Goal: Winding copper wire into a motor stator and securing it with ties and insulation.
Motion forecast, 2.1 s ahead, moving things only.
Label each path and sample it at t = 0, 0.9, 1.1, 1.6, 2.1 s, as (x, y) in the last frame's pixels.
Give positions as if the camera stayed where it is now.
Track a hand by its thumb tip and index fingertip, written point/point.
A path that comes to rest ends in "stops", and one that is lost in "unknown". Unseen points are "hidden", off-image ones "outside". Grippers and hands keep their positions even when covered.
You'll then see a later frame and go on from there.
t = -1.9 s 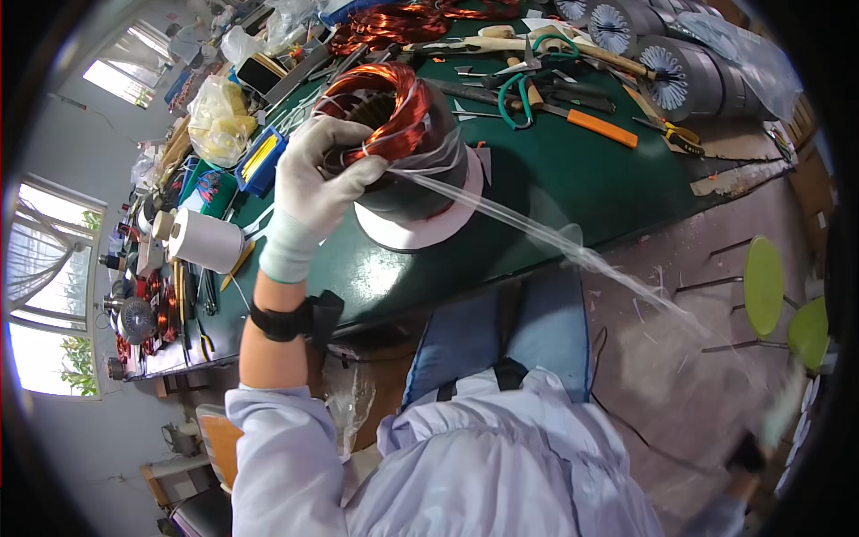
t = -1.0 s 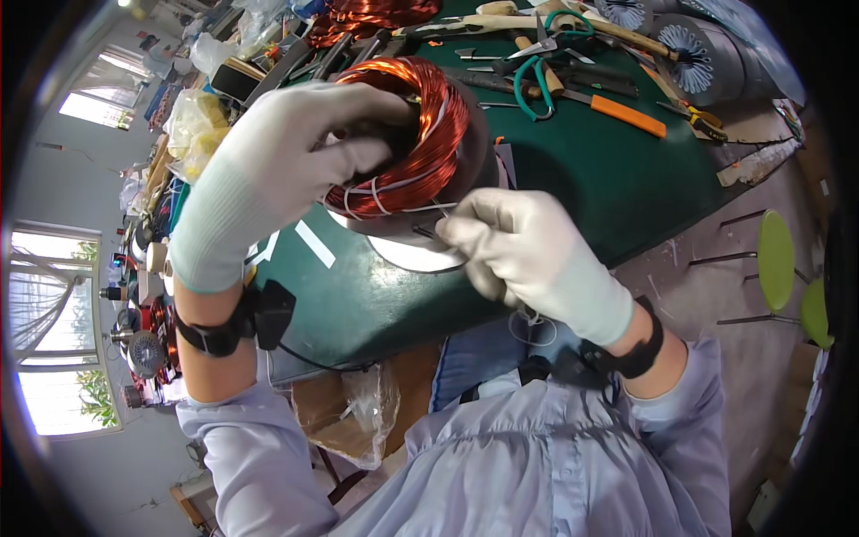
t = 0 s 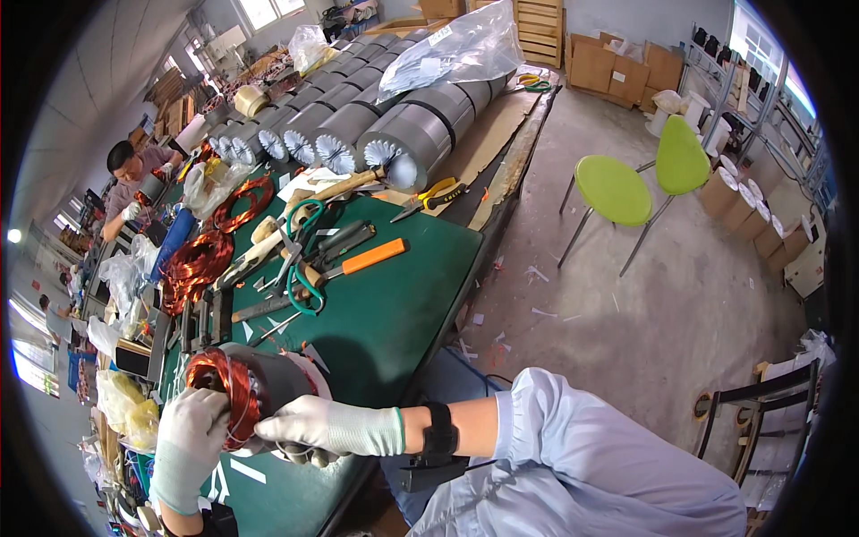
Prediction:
motor stator with copper windings: (255, 392) (246, 395) (239, 414) (239, 414) (224, 401)
white binding string: (259, 420) (243, 409) (348, 369) (343, 406) (262, 451)
left hand: (225, 421)/(219, 412) (231, 424)/(229, 409) (229, 431)/(228, 418) (248, 470)/(247, 449) (261, 425)/(237, 414)
right hand: (260, 425)/(269, 452) (274, 430)/(277, 427) (537, 291)/(523, 290) (531, 277)/(517, 277) (266, 473)/(276, 473)

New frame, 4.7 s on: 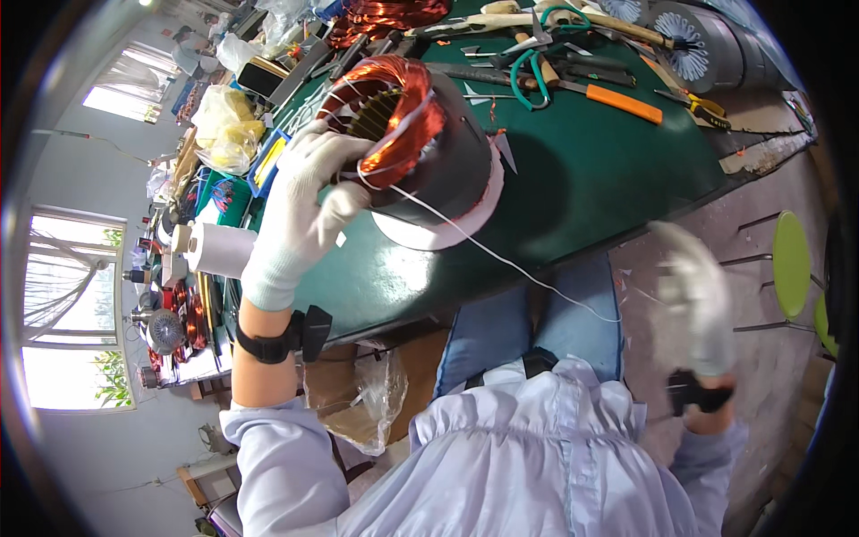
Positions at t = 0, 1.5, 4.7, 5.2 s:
motor stator with copper windings: (413, 148) (400, 137) (400, 137) (394, 131)
white binding string: (503, 260) (462, 202) (450, 197) (435, 190)
left hand: (385, 183)/(370, 144) (496, 293)/(518, 269) (486, 285)/(507, 260) (409, 189)/(407, 155)
right hand: (710, 287)/(699, 263) (622, 235)/(615, 204) (575, 204)/(555, 196) (442, 250)/(444, 251)

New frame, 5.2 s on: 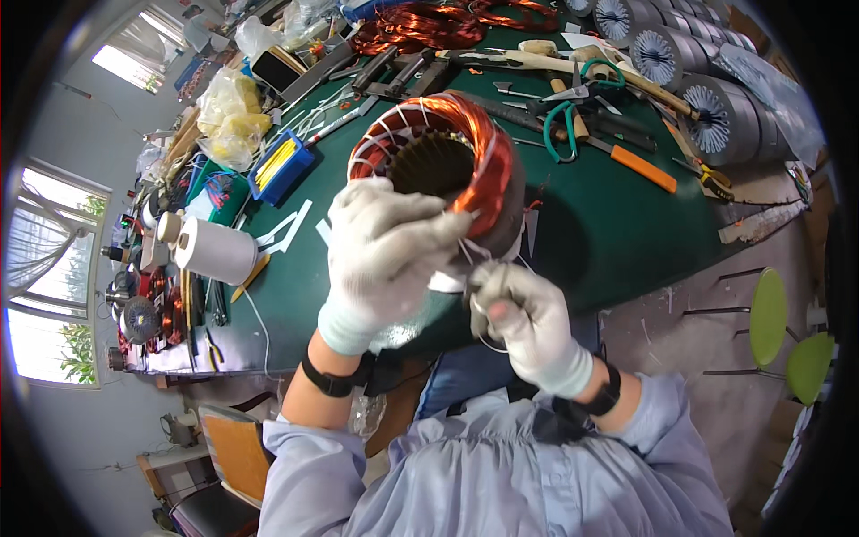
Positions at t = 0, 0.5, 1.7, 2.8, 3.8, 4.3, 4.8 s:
motor stator with copper windings: (438, 181) (454, 189) (464, 178) (439, 198) (449, 192) (465, 203) (455, 199)
white binding string: (475, 252) (569, 302) (490, 275) (523, 260) (476, 255) (554, 284) (481, 270)
left hand: (444, 243)/(454, 213) (433, 241)/(409, 194) (417, 198)/(436, 172) (385, 134)/(399, 122) (448, 245)/(453, 220) (435, 233)/(403, 192) (412, 219)/(415, 184)
right hand: (480, 315)/(472, 308) (785, 407)/(789, 395) (480, 315)/(471, 249) (756, 346)/(752, 339) (454, 322)/(457, 318) (778, 403)/(781, 387) (481, 333)/(445, 330)

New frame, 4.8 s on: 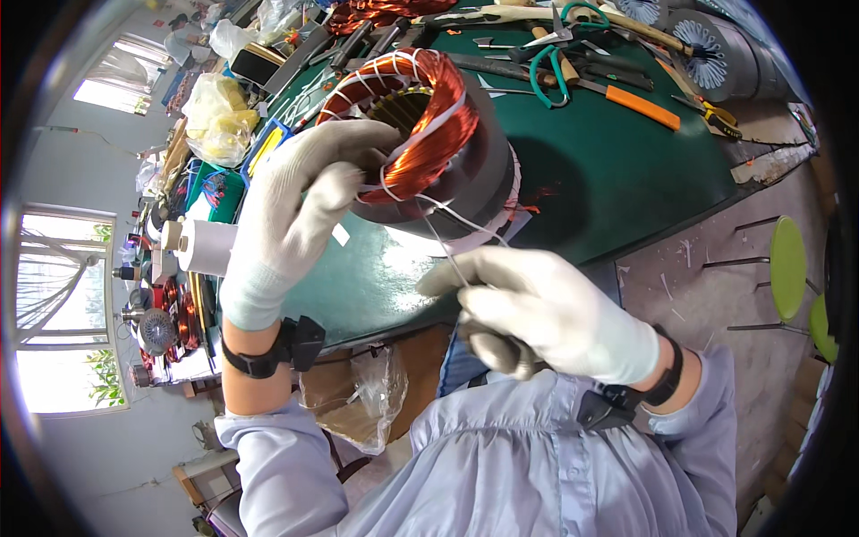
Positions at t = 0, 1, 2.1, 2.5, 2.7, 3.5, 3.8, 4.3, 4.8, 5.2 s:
motor stator with copper windings: (423, 145) (417, 135) (418, 156) (430, 164) (428, 161) (430, 156) (404, 152) (404, 149) (420, 149) (418, 149)
white binding string: (470, 224) (636, 232) (591, 236) (474, 222) (456, 214) (648, 174) (467, 216) (432, 214) (598, 244) (461, 222)
left hand: (375, 174)/(384, 142) (463, 267)/(492, 247) (401, 191)/(373, 158) (374, 180)/(377, 152) (361, 121)/(378, 116) (410, 178)/(433, 152) (508, 337)/(547, 316) (413, 214)/(422, 162) (411, 194)/(385, 163) (401, 205)/(386, 155)
right hand: (477, 295)/(440, 296) (815, 282)/(814, 263) (819, 336)/(822, 321) (570, 269)/(528, 250) (473, 251)/(439, 276) (811, 264)/(808, 231) (611, 193)/(577, 209) (449, 277)/(446, 281) (805, 310)/(804, 292) (461, 288)/(427, 293)

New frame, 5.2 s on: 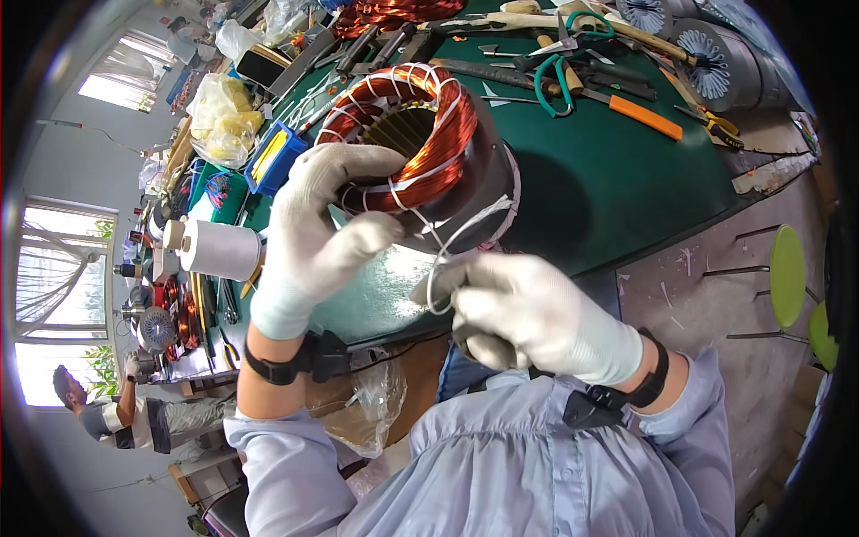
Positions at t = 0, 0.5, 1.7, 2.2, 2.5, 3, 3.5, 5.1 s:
white binding string: (463, 231) (482, 191) (494, 183) (477, 198) (511, 177) (452, 225) (609, 234) (551, 187)
left hand: (404, 215)/(390, 164) (389, 127)/(393, 115) (382, 164)/(388, 149) (477, 305)/(504, 269) (430, 196)/(400, 147) (453, 225)/(434, 188) (405, 209)/(375, 172) (376, 161)/(397, 137)
right hand: (461, 296)/(428, 300) (455, 218)/(443, 261) (611, 231)/(609, 217) (558, 187)/(526, 191) (568, 189)/(534, 195) (459, 298)/(461, 300) (809, 288)/(809, 262) (769, 227)/(759, 217)

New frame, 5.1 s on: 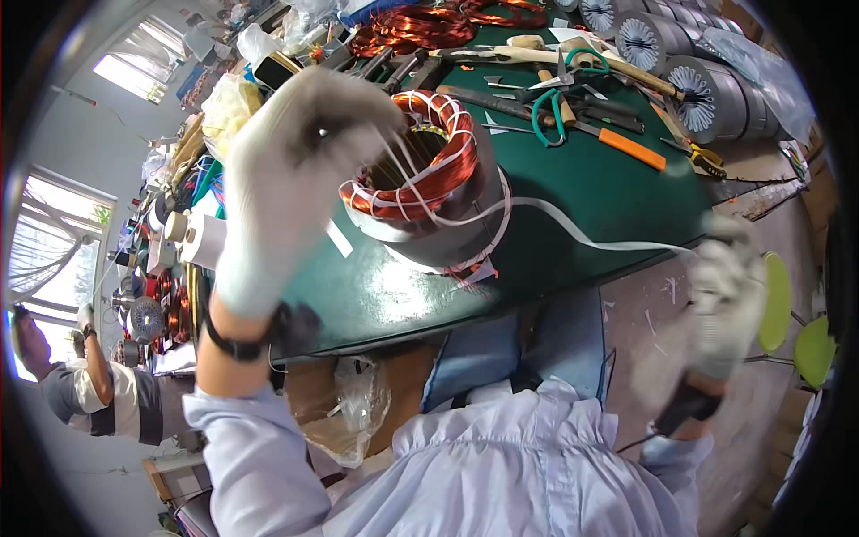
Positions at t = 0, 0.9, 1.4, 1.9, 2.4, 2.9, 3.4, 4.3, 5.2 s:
motor stator with copper windings: (427, 181) (427, 174) (422, 184) (419, 178) stops
white binding string: (537, 205) (455, 220) (499, 271) (420, 216) (438, 237) (620, 238) (465, 211) (580, 251) (431, 212)
metal lacing needle: hidden (422, 263) (428, 250) (434, 236) hidden hidden hidden hidden hidden
left hand: (388, 171)/(407, 153) (437, 203)/(408, 183) (414, 235)/(378, 192) (390, 147)/(390, 142) (324, 140)/(341, 126) (420, 210)/(439, 195) (419, 262)/(424, 218) (406, 215)/(390, 180) (373, 167)/(397, 158)
right hand: (748, 246)/(737, 237) (467, 280)/(472, 266) (657, 274)/(645, 244) (444, 260)/(412, 269) (464, 251)/(440, 247) (826, 294)/(830, 268) (495, 253)/(474, 275) (772, 287)/(777, 260) (451, 223)/(446, 231)

